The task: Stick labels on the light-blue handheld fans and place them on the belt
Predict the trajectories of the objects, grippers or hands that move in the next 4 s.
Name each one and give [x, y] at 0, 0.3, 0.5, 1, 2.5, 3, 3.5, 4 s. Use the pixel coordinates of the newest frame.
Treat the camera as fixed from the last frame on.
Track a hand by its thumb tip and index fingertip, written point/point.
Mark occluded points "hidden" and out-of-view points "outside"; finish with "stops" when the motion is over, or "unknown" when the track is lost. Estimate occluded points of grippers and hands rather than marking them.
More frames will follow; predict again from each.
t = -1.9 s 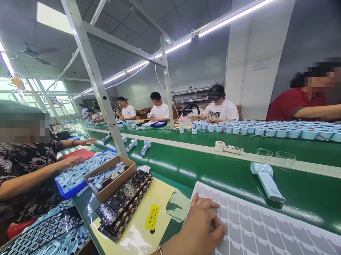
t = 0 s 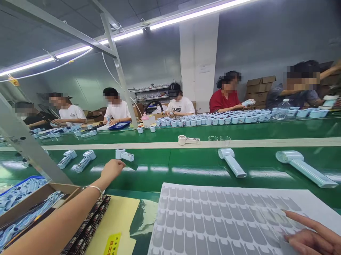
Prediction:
light-blue handheld fan: [124, 155] [124, 155] [129, 157] [139, 160] outside outside outside outside

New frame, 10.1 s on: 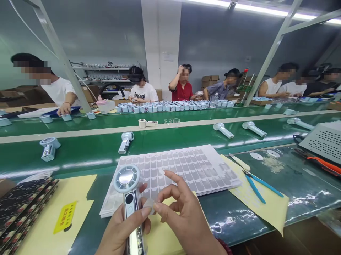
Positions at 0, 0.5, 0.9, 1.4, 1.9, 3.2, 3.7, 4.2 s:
light-blue handheld fan: [131, 209] [125, 199] [120, 201] [121, 201] [120, 199] [126, 206] [118, 208] [107, 227]
small grey label: [149, 206] [133, 243] [122, 233] [122, 225] [122, 222] [123, 238] [114, 236] hidden
left hand: [153, 203]/[145, 186] [126, 189]/[130, 183] [128, 187]/[126, 185] [128, 187]/[126, 184] [127, 187]/[126, 184] [134, 194]/[134, 191] [118, 196]/[127, 188] [121, 222]/[124, 206]
right hand: [154, 206]/[164, 172] [136, 239]/[148, 185] [124, 229]/[138, 182] [125, 222]/[139, 179] [126, 221]/[139, 178] [108, 254]/[136, 176] [130, 242]/[143, 180] [142, 234]/[137, 243]

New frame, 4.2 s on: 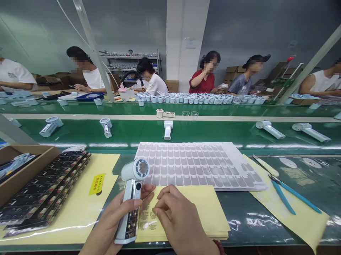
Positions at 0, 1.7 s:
light-blue handheld fan: [132, 198] [151, 184]
right hand: [160, 211]/[156, 217] [154, 203]/[156, 207]

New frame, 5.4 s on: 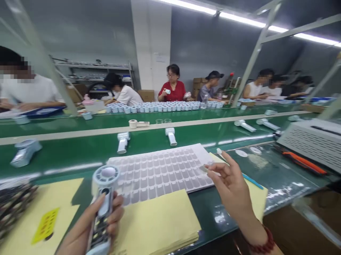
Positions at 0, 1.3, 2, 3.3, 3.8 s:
light-blue handheld fan: hidden [104, 214] [84, 225] [117, 206] [121, 196]
small grey label: [202, 169] [102, 241] hidden hidden hidden
right hand: [210, 171]/[218, 153] [108, 237]/[118, 204] [127, 230]/[127, 225] [119, 227]/[121, 233] [126, 215]/[129, 220]

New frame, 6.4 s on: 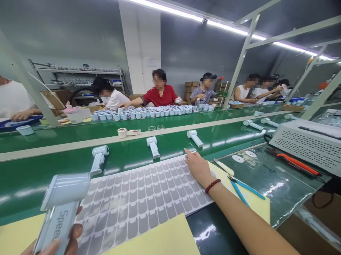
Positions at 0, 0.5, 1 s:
right hand: [184, 161]/[184, 155] [184, 162]/[185, 156] [182, 159]/[182, 145]

